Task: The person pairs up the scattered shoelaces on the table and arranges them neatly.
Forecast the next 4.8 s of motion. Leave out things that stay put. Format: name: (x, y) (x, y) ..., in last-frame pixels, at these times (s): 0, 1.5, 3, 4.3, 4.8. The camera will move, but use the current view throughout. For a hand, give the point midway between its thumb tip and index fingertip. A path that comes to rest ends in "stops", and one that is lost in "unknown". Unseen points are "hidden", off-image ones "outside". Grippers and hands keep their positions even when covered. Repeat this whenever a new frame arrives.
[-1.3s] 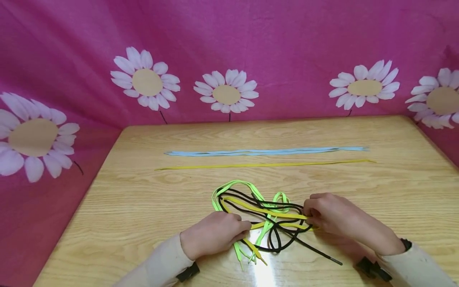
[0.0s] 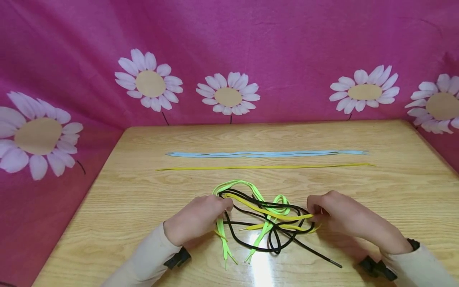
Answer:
yellow flat shoelace: (264, 211) (285, 181) (277, 176) (267, 169) (267, 169)
left hand: (227, 211) (190, 180) (170, 171) (171, 169) (172, 168)
right hand: (314, 212) (354, 184) (383, 174) (364, 166) (363, 163)

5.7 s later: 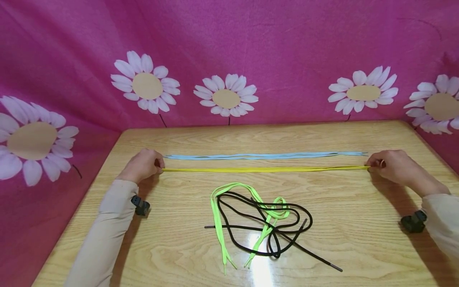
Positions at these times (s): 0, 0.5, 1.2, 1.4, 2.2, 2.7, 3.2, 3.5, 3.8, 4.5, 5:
neon green flat shoelace: (257, 196) (257, 196) (257, 196) (257, 197) (257, 200) (253, 195) (250, 194) (250, 189) (253, 184) (255, 177) (260, 177)
left hand: (168, 170) (175, 166) (228, 187) (230, 190) (230, 193) (244, 195) (244, 193) (233, 187) (219, 180) (184, 177) (177, 177)
right hand: (366, 167) (357, 165) (279, 197) (278, 202) (274, 205) (258, 196) (255, 196) (264, 191) (277, 187) (329, 182) (352, 180)

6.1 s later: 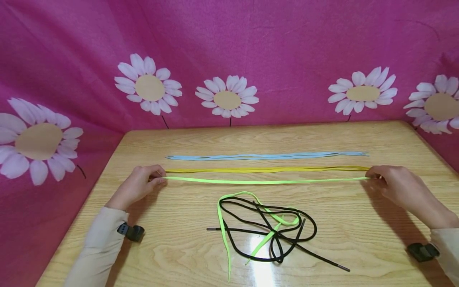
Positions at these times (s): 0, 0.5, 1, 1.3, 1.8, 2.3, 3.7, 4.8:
neon green flat shoelace: (259, 202) (259, 202) (259, 202) (259, 202) (259, 202) (259, 202) (250, 199) (245, 190)
left hand: (171, 178) (172, 181) (168, 182) (168, 183) (168, 181) (208, 199) (223, 192) (202, 184)
right hand: (363, 180) (361, 181) (365, 182) (366, 182) (366, 182) (337, 181) (255, 197) (276, 196)

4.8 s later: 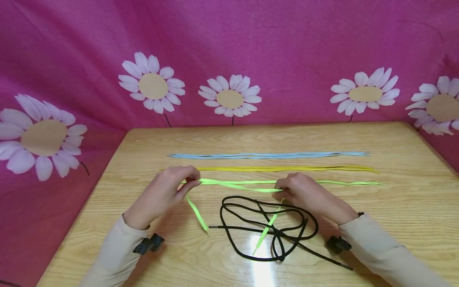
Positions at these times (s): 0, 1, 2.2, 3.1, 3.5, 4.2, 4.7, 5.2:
neon green flat shoelace: (247, 189) (258, 181) (267, 182) (268, 182) (268, 183) (272, 183) stops
left hand: (205, 182) (181, 180) (166, 177) (166, 180) (167, 182) (171, 179) (182, 177) (240, 192)
right hand: (278, 195) (342, 181) (372, 181) (372, 179) (371, 181) (378, 181) (369, 180) (292, 196)

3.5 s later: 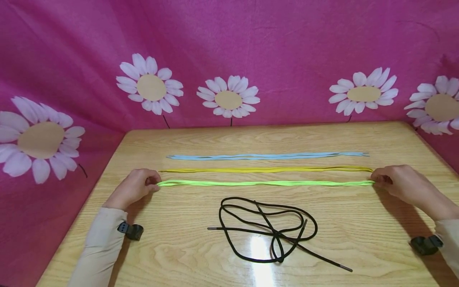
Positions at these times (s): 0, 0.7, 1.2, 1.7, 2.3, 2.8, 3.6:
black round shoelace: (251, 201) (251, 201) (251, 201) (251, 201) (259, 207) (260, 203) (263, 200)
left hand: (166, 184) (169, 180) (180, 178) (239, 193) (245, 201) (237, 201) (195, 201)
right hand: (370, 181) (377, 181) (368, 180) (291, 196) (274, 207) (283, 204) (341, 201)

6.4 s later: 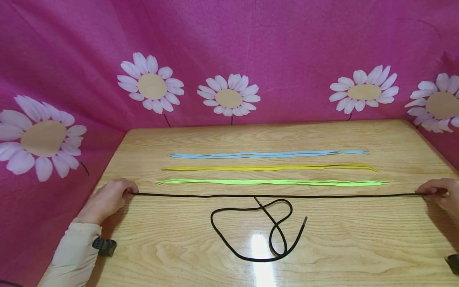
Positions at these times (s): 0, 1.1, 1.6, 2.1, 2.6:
left hand: (140, 192) (166, 185) (240, 193) (258, 200) (255, 202)
right hand: (410, 190) (405, 190) (336, 199) (297, 221) (305, 227)

